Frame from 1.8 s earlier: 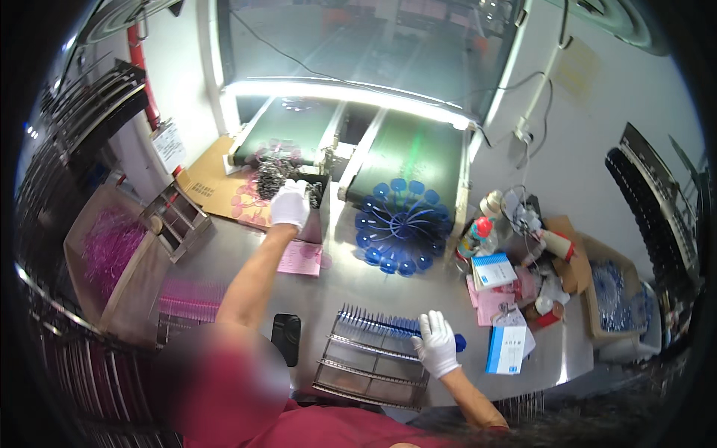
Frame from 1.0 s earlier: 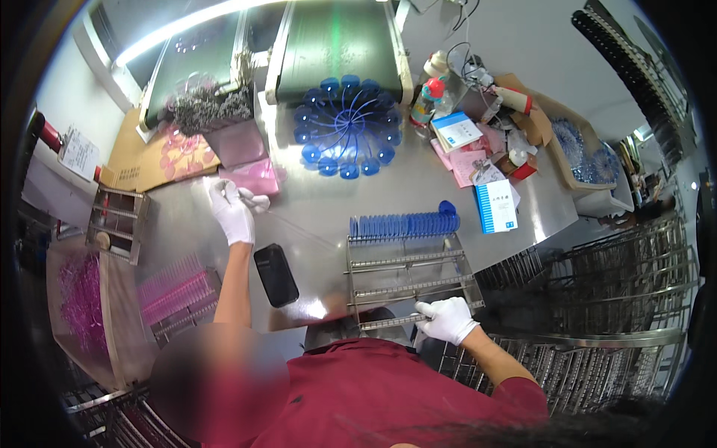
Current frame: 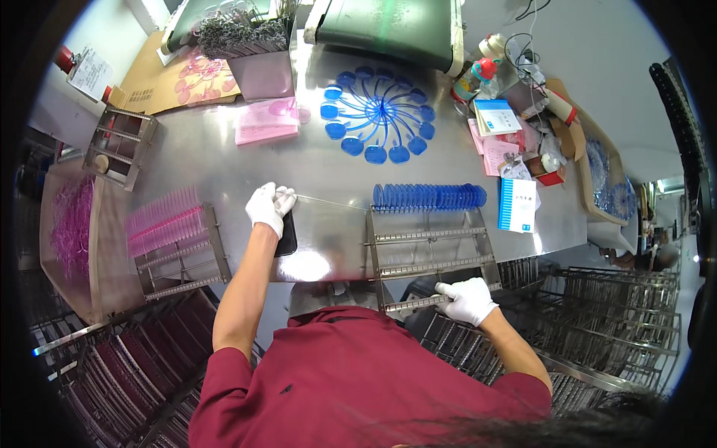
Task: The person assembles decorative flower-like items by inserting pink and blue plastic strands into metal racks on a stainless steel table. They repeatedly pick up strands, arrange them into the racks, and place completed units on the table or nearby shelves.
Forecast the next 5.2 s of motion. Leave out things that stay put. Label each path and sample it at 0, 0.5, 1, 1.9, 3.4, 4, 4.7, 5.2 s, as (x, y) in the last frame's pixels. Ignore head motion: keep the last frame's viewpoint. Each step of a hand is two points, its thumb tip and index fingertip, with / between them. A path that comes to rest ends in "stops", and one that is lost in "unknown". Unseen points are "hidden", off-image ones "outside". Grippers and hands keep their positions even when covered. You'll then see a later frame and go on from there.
metal rack with blue lenses: (431, 246) (421, 246) (426, 244) (428, 239) (405, 214) (393, 193) stops
thin metal rod: (325, 202) (354, 211) (309, 213) (340, 212) hidden hidden hidden hidden
blue lens wheel: (378, 113) (378, 113) (378, 113) (378, 113) (410, 185) (391, 177) stops
bunch of pink lens wheels: (205, 78) (205, 78) (205, 78) (205, 78) (205, 78) (205, 78) (210, 76) (180, 108)
left hand: (271, 185)/(272, 184) (330, 208)/(332, 203) (258, 207)/(262, 203) (300, 208)/(300, 211) (353, 183)/(353, 181) (125, 226)/(129, 216) (125, 263)/(127, 254) (135, 258)/(136, 246)
right hand: (439, 302)/(439, 290) (436, 300)/(438, 290) (443, 293)/(443, 287) (441, 291)/(441, 281) (430, 208)/(436, 200) (241, 64)/(247, 56) (246, 74)/(250, 77) (211, 104)/(216, 105)

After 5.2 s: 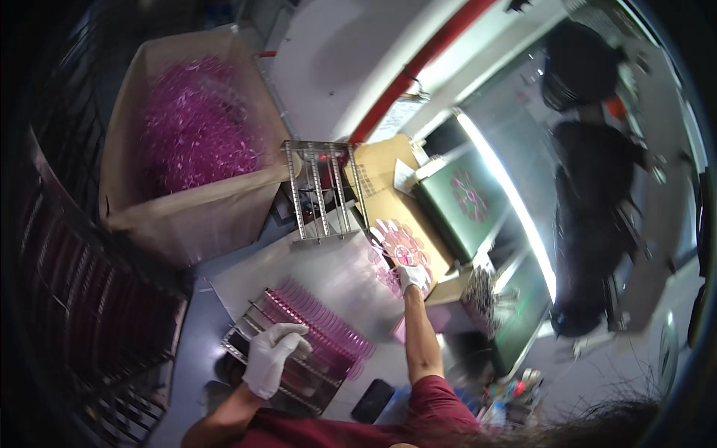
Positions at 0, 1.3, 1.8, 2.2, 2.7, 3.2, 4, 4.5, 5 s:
bunch of pink lens wheels: (398, 258) outside outside outside outside outside (318, 444) hidden hidden
stack of pink lenses: hidden outside outside outside outside outside outside (349, 444) (361, 437)
left hand: (295, 337)/(304, 331) outside outside outside outside (316, 432)/(344, 416) (364, 421)/outside outside/(393, 419) outside/(370, 429)
right hand: (398, 268)/(399, 273) outside outside outside outside outside outside/(371, 443) (328, 437)/(339, 417) outside/(384, 439)

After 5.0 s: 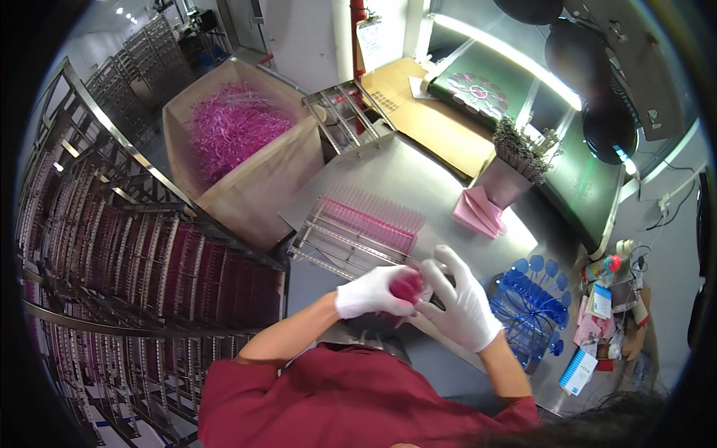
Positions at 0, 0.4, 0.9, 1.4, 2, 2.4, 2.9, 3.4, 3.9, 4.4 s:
stack of pink lenses: (407, 287) (377, 270) (325, 250) (304, 269) (301, 229) (360, 257) (362, 255) (357, 259) (359, 239) (354, 251)
left hand: (411, 311)/(423, 286) (378, 305)/(397, 266) (284, 257)/(286, 254) (298, 257)/(307, 256) (310, 246)/(310, 227) (358, 267)/(361, 226) (334, 269)/(350, 242) (324, 271)/(343, 243) (368, 293)/(391, 275) (370, 299)/(389, 277)
right hand: (419, 311)/(423, 278) (360, 318)/(361, 275) (314, 261)/(321, 242) (304, 277)/(308, 255) (355, 277)/(368, 251) (341, 286)/(353, 255) (345, 271)/(357, 254) (361, 291)/(374, 265) (447, 263)/(455, 249) (458, 152)/(470, 136)

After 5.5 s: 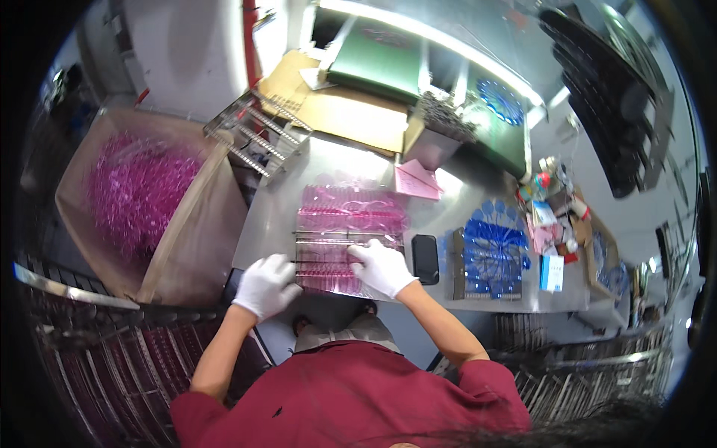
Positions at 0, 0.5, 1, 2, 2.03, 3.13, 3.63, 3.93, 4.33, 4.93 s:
blue lens wheel: (493, 246) (495, 248) (534, 224) (615, 174) (617, 171) (532, 208) (539, 209) (527, 206) (521, 191) (509, 186)
left hand: (297, 292)/(295, 266) (387, 280)/(389, 271) (433, 277)/(429, 271) (428, 286)/(423, 278) (427, 286)/(422, 278) (435, 283)/(431, 275) (437, 284)/(430, 275) stops
right hand: (356, 267)/(352, 251) (487, 265)/(492, 259) (539, 240)/(543, 235) (613, 193)/(619, 195) (615, 190)/(620, 192) (533, 203)/(534, 194) (537, 201)/(538, 192) (522, 199)/(525, 188) (522, 184)/(525, 172) (528, 188)/(528, 177)

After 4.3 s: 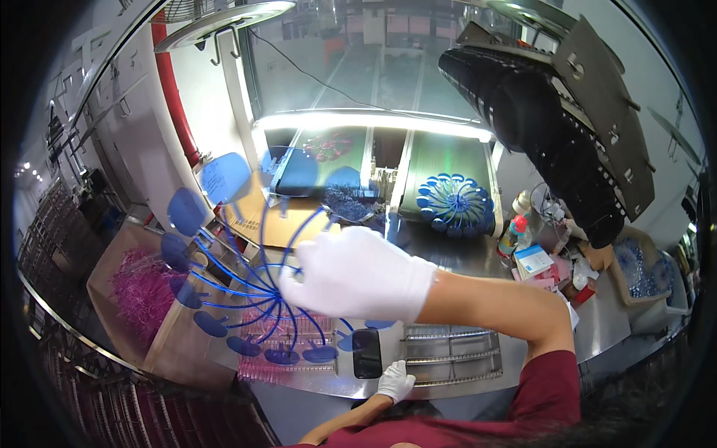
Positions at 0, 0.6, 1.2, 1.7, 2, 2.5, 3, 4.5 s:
blue lens wheel: (280, 295) (387, 272) (462, 233) (465, 251) (425, 322) (412, 361) (441, 390) (415, 407)
stack of blue lens wheels: (454, 204) (454, 204) (460, 227) (463, 247) (423, 319) (405, 360) (437, 390) (411, 406)
left hand: (410, 375)/(402, 367) (410, 375)/(402, 368) (412, 376)/(405, 377) (411, 352)/(408, 347) (434, 333)/(436, 310) (405, 403)/(416, 354) (443, 433)/(451, 397) (419, 427)/(434, 394)
right hand: (322, 280)/(312, 268) (422, 265)/(415, 253) (463, 244)/(470, 246) (467, 262)/(478, 252) (444, 340)/(448, 317) (475, 313)/(483, 281) (491, 342)/(491, 313) (470, 347)/(467, 318)

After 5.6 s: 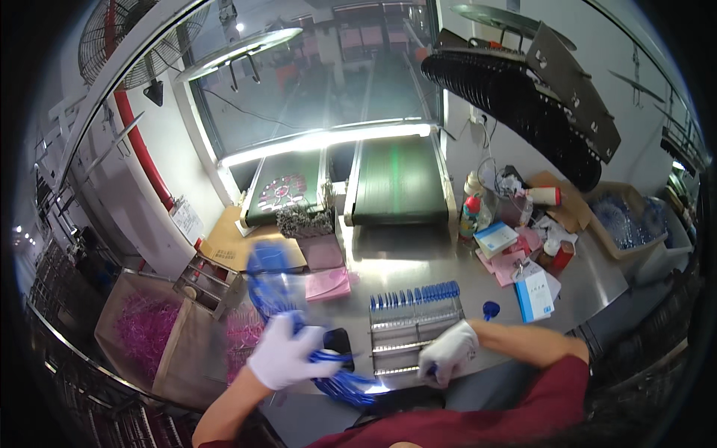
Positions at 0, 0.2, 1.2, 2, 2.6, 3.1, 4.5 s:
blue lens wheel: (294, 332) (305, 332) (304, 317) (284, 378) (289, 344) (308, 348) (314, 358)
stack of blue lens wheels: (294, 332) (305, 332) (304, 317) (284, 378) (289, 344) (308, 348) (314, 358)
stack of blue lenses: (431, 368) (401, 386) (392, 380) (395, 399) (367, 405) (363, 407) hidden
left hand: (320, 357)/(328, 362) (318, 344)/(341, 354) (323, 330)/(328, 323) (306, 375)/(315, 339) (299, 338)/(291, 315) (325, 341)/(306, 320) (331, 352)/(303, 326)
right hand: (446, 383)/(445, 381) (384, 376)/(373, 398) (375, 371)/(356, 386) (386, 398)/(378, 382) (363, 402)/(354, 390) (366, 404)/(352, 390) (364, 380)/(357, 372)

